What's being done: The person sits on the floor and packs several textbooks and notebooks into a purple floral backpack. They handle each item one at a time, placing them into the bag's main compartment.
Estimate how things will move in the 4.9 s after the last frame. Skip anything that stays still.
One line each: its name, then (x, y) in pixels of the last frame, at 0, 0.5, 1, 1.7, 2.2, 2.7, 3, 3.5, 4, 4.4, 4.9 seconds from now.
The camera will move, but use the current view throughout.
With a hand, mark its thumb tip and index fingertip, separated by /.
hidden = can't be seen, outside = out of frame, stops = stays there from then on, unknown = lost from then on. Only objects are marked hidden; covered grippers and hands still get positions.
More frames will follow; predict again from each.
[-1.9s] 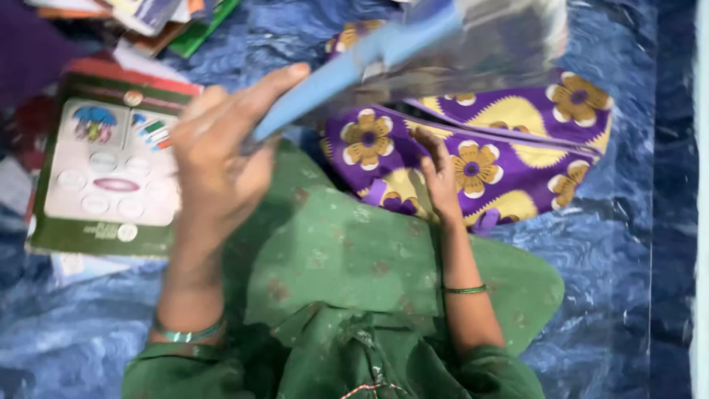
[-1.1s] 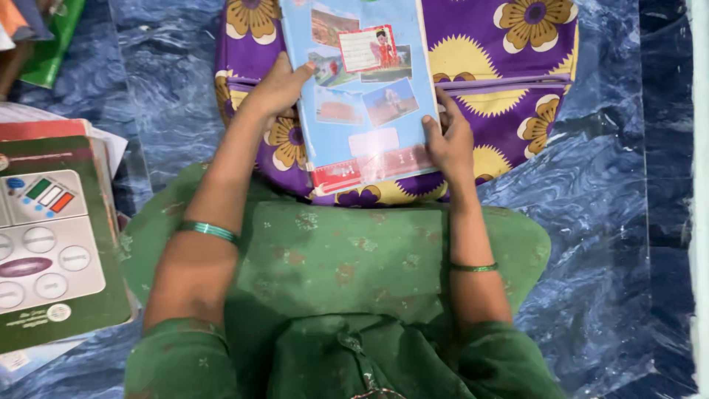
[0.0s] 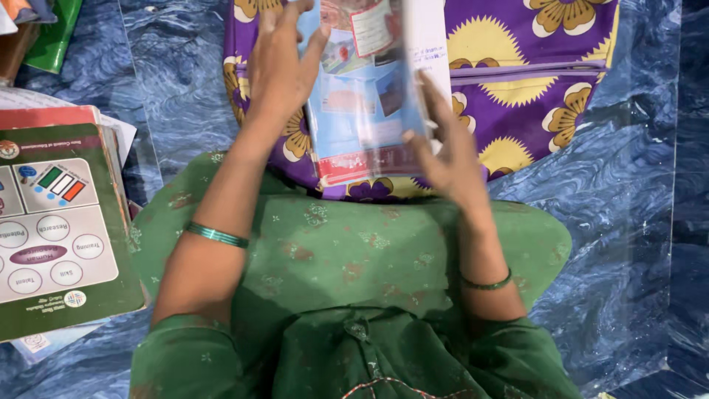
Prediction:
light blue notebook: (374, 78) (374, 82) (378, 86) (386, 86) (372, 80) (356, 97) (405, 103) (531, 167) (530, 207) (546, 221) (461, 185)
purple floral zip bag: (427, 83) (427, 83) (427, 83) (427, 83) (427, 83) (427, 83) (427, 83) (412, 81) (420, 82) (419, 82) (422, 69)
left hand: (325, 30)/(305, 2) (310, 11)/(312, 13) (299, 7)/(312, 16) (321, 16)/(335, 25) (320, 54)/(309, 14) (310, 56)/(274, 3) (321, 45)/(308, 17) (343, 115)/(321, 69) (321, 96)/(314, 97) (337, 98)/(328, 42) (313, 66)/outside
right hand: (407, 135)/(424, 74) (385, 150)/(381, 110) (432, 112)/(446, 76) (470, 84)/(434, 79) (433, 97)/(431, 76) (399, 124)/(395, 111) (457, 131)/(463, 106) (594, 218)/(588, 191) (597, 259)/(587, 222) (617, 280)/(612, 236) (535, 219)/(535, 213)

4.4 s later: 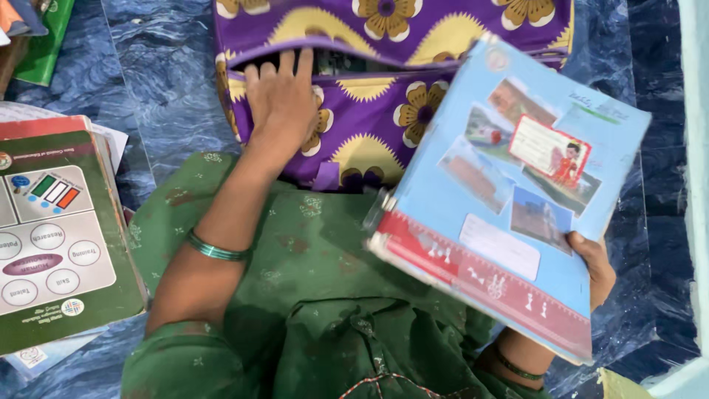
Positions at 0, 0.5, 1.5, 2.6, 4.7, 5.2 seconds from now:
light blue notebook: (515, 194) (437, 169) (404, 34) (393, 49) (406, 54) (378, 46)
left hand: (314, 95)/(303, 43) (290, 66)/outside (296, 77)/outside (306, 91)/outside (317, 83)/outside (308, 70)/outside
right hand: (581, 239)/(574, 201) (506, 194)/(505, 189) (396, 93)/(419, 75) (408, 91)/(404, 51) (340, 9)/(345, 7) (363, 115)/(356, 74)

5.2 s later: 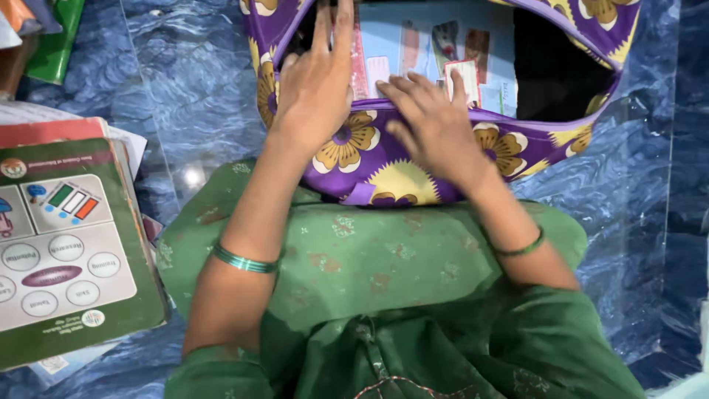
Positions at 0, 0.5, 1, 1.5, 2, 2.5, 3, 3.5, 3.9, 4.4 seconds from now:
green Social Science textbook: (58, 253) (58, 253) (58, 253) (77, 258) (97, 240) (101, 255) (140, 227) (421, 105) (418, 80) (421, 82)
purple floral zip bag: (438, 94) (451, 57) (432, 52) (462, 89) stops
left hand: (337, 77)/outside (338, 65)/outside (110, 171)/(56, 143) (102, 261)/(13, 258) (86, 259)/(8, 265) (65, 272)/(6, 257) (108, 272)/(112, 242) (356, 113)/(365, 84) (349, 97)/(348, 59) (350, 91)/(344, 23)
right hand: (392, 128)/(388, 85) (362, 133)/(362, 90) (332, 122)/(332, 95) (98, 239)/(59, 215) (157, 220)/(119, 192) (147, 203)/(98, 140) (263, 167)/(252, 126) (453, 174)/(460, 166) (444, 171)/(453, 144) (459, 148)/(476, 115)

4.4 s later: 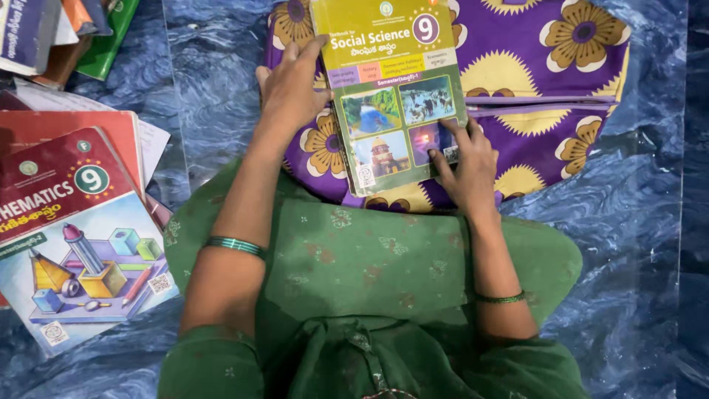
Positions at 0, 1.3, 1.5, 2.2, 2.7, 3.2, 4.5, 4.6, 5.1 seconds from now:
green Social Science textbook: (393, 91) (387, 86) (384, 88) (392, 105) (394, 115) (419, 106) (392, 101) (393, 99) (411, 112)
left hand: (330, 100)/(322, 38) (333, 90)/(321, 33) (333, 90)/(324, 36) (334, 94)/(338, 48) (337, 97)/(345, 62) (350, 111)/(359, 63) (333, 102)/(336, 91) (337, 95)/(340, 85) (352, 95)/(351, 75)
right hand: (433, 155)/(446, 122) (430, 144)/(452, 111) (433, 137)/(458, 104) (451, 125)/(431, 129) (431, 138)/(428, 126) (464, 123)/(470, 101) (341, 172)/(348, 110) (347, 170)/(360, 110) (458, 151)/(477, 122)

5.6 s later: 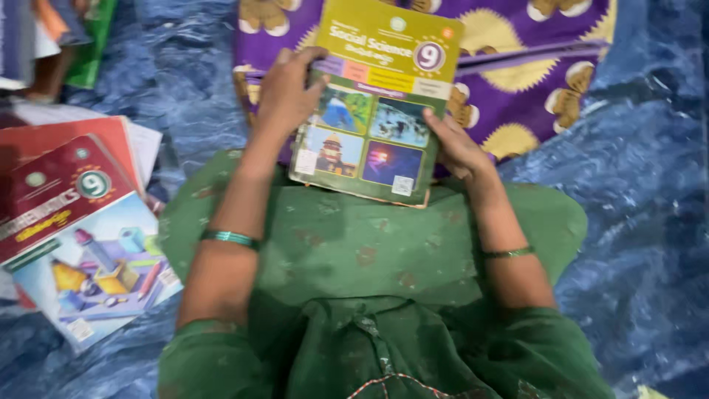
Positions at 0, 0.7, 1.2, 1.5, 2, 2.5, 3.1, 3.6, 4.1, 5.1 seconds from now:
green Social Science textbook: (377, 102) (462, 92) (486, 163) (445, 207) (456, 97) (433, 73) (409, 72) (413, 80) (419, 71) (416, 75)
purple floral zip bag: (423, 69) (401, 71) (409, 74) (408, 74) (409, 65) (409, 71) (415, 72) (410, 79) (426, 75) (416, 74)
left hand: (325, 80)/(321, 54) (342, 110)/(302, 78) (310, 72)/(300, 42) (308, 76)/(309, 7) (308, 95)/(297, 2) (311, 85)/(300, 0) (350, 105)/outside (336, 79)/(331, 59) (340, 82)/(318, 61) (358, 82)/(343, 88)
right hand: (427, 112)/(413, 111) (502, 113)/(508, 89) (555, 196)/(539, 177) (526, 224)/(513, 200) (515, 118)/(507, 99) (445, 80)/(456, 67) (462, 127)/(467, 99) (459, 105)/(471, 87) (493, 69)/(507, 42) (504, 56)/(506, 43)

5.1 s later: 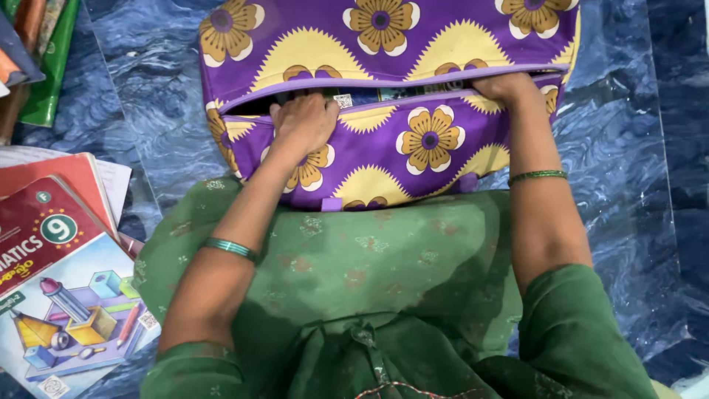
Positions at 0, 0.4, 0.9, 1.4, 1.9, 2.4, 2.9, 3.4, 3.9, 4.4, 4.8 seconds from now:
green Social Science textbook: (388, 94) (400, 73) hidden hidden hidden hidden hidden hidden hidden hidden hidden
red and blue Mathematics textbook: (55, 288) (55, 288) (55, 288) (55, 288) (62, 312) (66, 301) (62, 314) (256, 34) (368, 69) (362, 76) (358, 90)
purple floral zip bag: (388, 94) (383, 105) (397, 83) (388, 63) (388, 80) stops
left hand: (333, 103)/(319, 109) (339, 72)/(316, 71) (339, 119)/(327, 85) (230, 110)/(201, 59) (83, 321)/outside (29, 337)/outside (16, 364)/outside (133, 142)/(68, 105) (313, 90)/(292, 54) (290, 86)/(277, 47) (287, 87)/(285, 50)
right hand: (468, 75)/(468, 64) (455, 93)/(492, 49) (429, 111)/(427, 88) (273, 126)/(265, 114) (56, 266)/(12, 254) (110, 276)/(57, 274) (92, 192)/(79, 121) (329, 69)/(325, 52) (415, 119)/(423, 88) (426, 104)/(422, 86) (408, 116)/(398, 113)

